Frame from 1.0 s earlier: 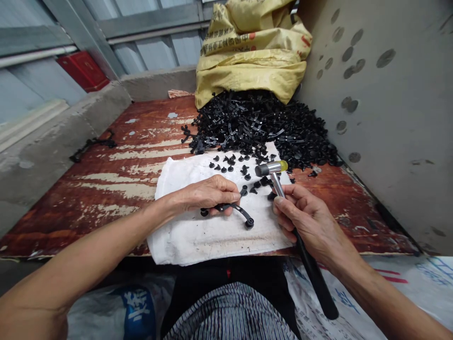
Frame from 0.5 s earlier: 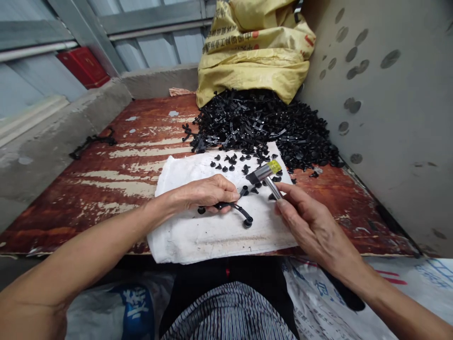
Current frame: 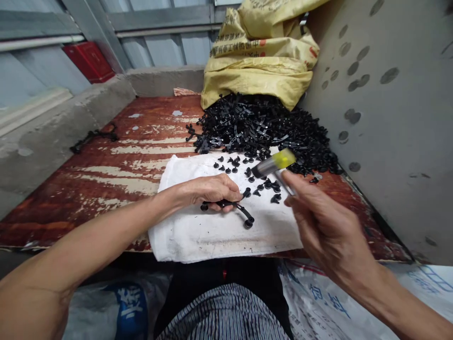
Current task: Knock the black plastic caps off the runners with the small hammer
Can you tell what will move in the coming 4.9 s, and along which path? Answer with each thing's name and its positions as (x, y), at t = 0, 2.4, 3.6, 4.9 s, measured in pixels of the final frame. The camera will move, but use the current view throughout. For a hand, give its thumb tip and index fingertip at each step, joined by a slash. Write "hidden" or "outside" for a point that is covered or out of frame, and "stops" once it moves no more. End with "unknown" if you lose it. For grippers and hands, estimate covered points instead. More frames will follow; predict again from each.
small hammer with yellow and black head: (306, 217) (291, 211) (301, 224) (300, 222)
black plastic scissor-link runner: (228, 203) (46, 177) stops
black plastic scissor-link runner: hidden (246, 207) (234, 185) (235, 187)
left hand: (245, 202)/(231, 207) (258, 202)/(253, 197) (238, 183)/(236, 177) (238, 184)/(240, 183)
right hand: (293, 203)/(279, 170) (269, 201)/(272, 209) (285, 195)/(283, 204) (284, 196)/(283, 204)

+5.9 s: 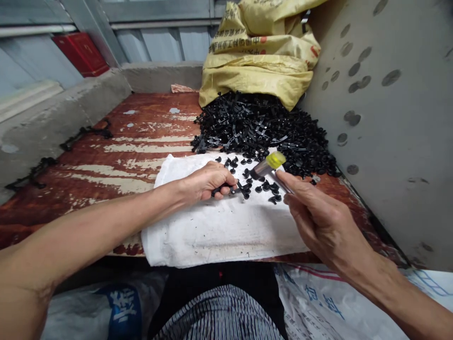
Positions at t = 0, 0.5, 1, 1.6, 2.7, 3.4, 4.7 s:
small hammer with yellow and black head: (301, 212) (316, 206) (296, 213) (284, 218) (306, 218) stops
black plastic scissor-link runner: (231, 188) (231, 191) (230, 189) (246, 209) (248, 199) (247, 201) (248, 203)
left hand: (236, 185)/(236, 182) (235, 187)/(235, 182) (237, 184)/(234, 181) (248, 204)/(247, 211) (252, 191)/(249, 199) (251, 197)/(251, 199) (254, 199)/(252, 200)
right hand: (291, 200)/(273, 172) (302, 198)/(292, 159) (276, 198)/(263, 172) (260, 195)/(264, 202) (296, 202)/(282, 191) (296, 201)/(291, 210) (296, 207)/(282, 190)

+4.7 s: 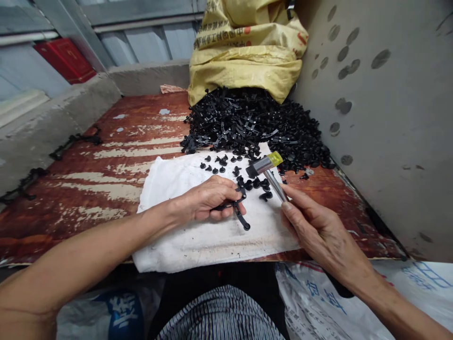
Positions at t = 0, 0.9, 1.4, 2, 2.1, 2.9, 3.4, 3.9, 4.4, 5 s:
small hammer with yellow and black head: (296, 217) (288, 211) (283, 207) (262, 226) (265, 223) (280, 220) (281, 220) (282, 219) (289, 211) (282, 189)
black plastic scissor-link runner: (236, 203) (232, 202) (235, 221) (229, 212) (229, 209) (236, 193) (236, 192) (235, 193) (232, 191) (230, 195)
left hand: (243, 198)/(239, 200) (240, 198)/(238, 204) (245, 222)/(238, 225) (228, 195)/(225, 207) (228, 192)/(225, 202) (235, 181)/(230, 187) (233, 182)/(228, 188) (234, 183)/(227, 187) (232, 184)/(226, 186) (229, 186)/(224, 187)

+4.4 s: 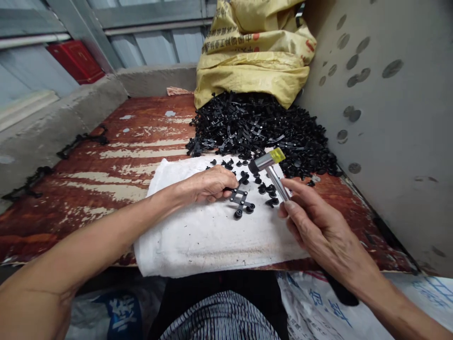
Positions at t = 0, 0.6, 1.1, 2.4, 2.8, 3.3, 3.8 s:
small hammer with yellow and black head: (297, 219) (291, 197) (284, 205) (257, 226) stops
black plastic scissor-link runner: (238, 196) (237, 200) (240, 220) (206, 191) (211, 188) stops
left hand: (237, 189)/(232, 191) (235, 191)/(230, 192) (243, 206)/(232, 213) (211, 176)/(209, 185) (217, 183)/(211, 189) stops
right hand: (283, 201)/(274, 189) (287, 198)/(269, 173) (262, 196)/(261, 198) (236, 200)/(247, 208) (239, 198)/(249, 208) (241, 198)/(250, 207) (243, 198)/(249, 208)

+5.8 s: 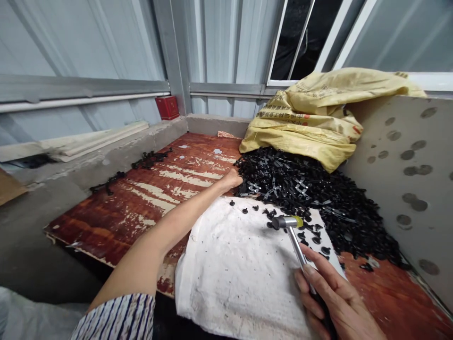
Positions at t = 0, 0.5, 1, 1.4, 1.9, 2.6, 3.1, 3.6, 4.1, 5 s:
small hammer with yellow and black head: (308, 274) (320, 287) (335, 305) (340, 308) (347, 314) (342, 313) (329, 286) (326, 280) stops
black plastic scissor-link runner: hidden (260, 198) (295, 251) (299, 261) (291, 259) (259, 246) (227, 207) stops
left hand: (243, 183)/(241, 182) (261, 193)/(262, 185) (289, 242)/(281, 231) (297, 252)/(291, 256) (281, 239)/(285, 246) (262, 232)/(259, 243) (226, 202)/(226, 207) stops
right hand: (301, 260)/(293, 247) (311, 264)/(305, 266) (310, 271)/(317, 271) (311, 274)/(318, 274) (328, 273)/(323, 274) (319, 271)/(316, 272) (307, 263)/(308, 269) (303, 260)/(307, 268) stops

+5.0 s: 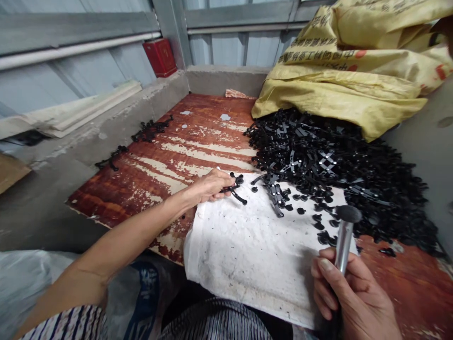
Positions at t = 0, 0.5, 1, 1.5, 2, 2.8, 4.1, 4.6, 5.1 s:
small hammer with yellow and black head: (340, 272) (333, 272) (333, 271) (327, 270) (328, 267) (329, 268) (271, 194) (270, 198) (281, 217)
black plastic scissor-link runner: (234, 187) (236, 184) (234, 186) (233, 185) (233, 185) (234, 186) (232, 188) (230, 188) (247, 218)
left hand: (234, 181)/(233, 187) (235, 180)/(233, 183) (235, 181)/(233, 184) (235, 180)/(233, 183) (234, 180)/(232, 184) (235, 180)/(230, 184) (233, 182)/(227, 184) (233, 183)/(226, 188) (255, 209)/(247, 209)
right hand: (316, 252)/(317, 254) (314, 252)/(316, 251) (312, 252)/(315, 250) (310, 250)/(310, 246) (312, 252)/(312, 246) (313, 251)/(312, 246) (268, 197)/(256, 173) (269, 199)/(256, 177) (261, 202)/(268, 208)

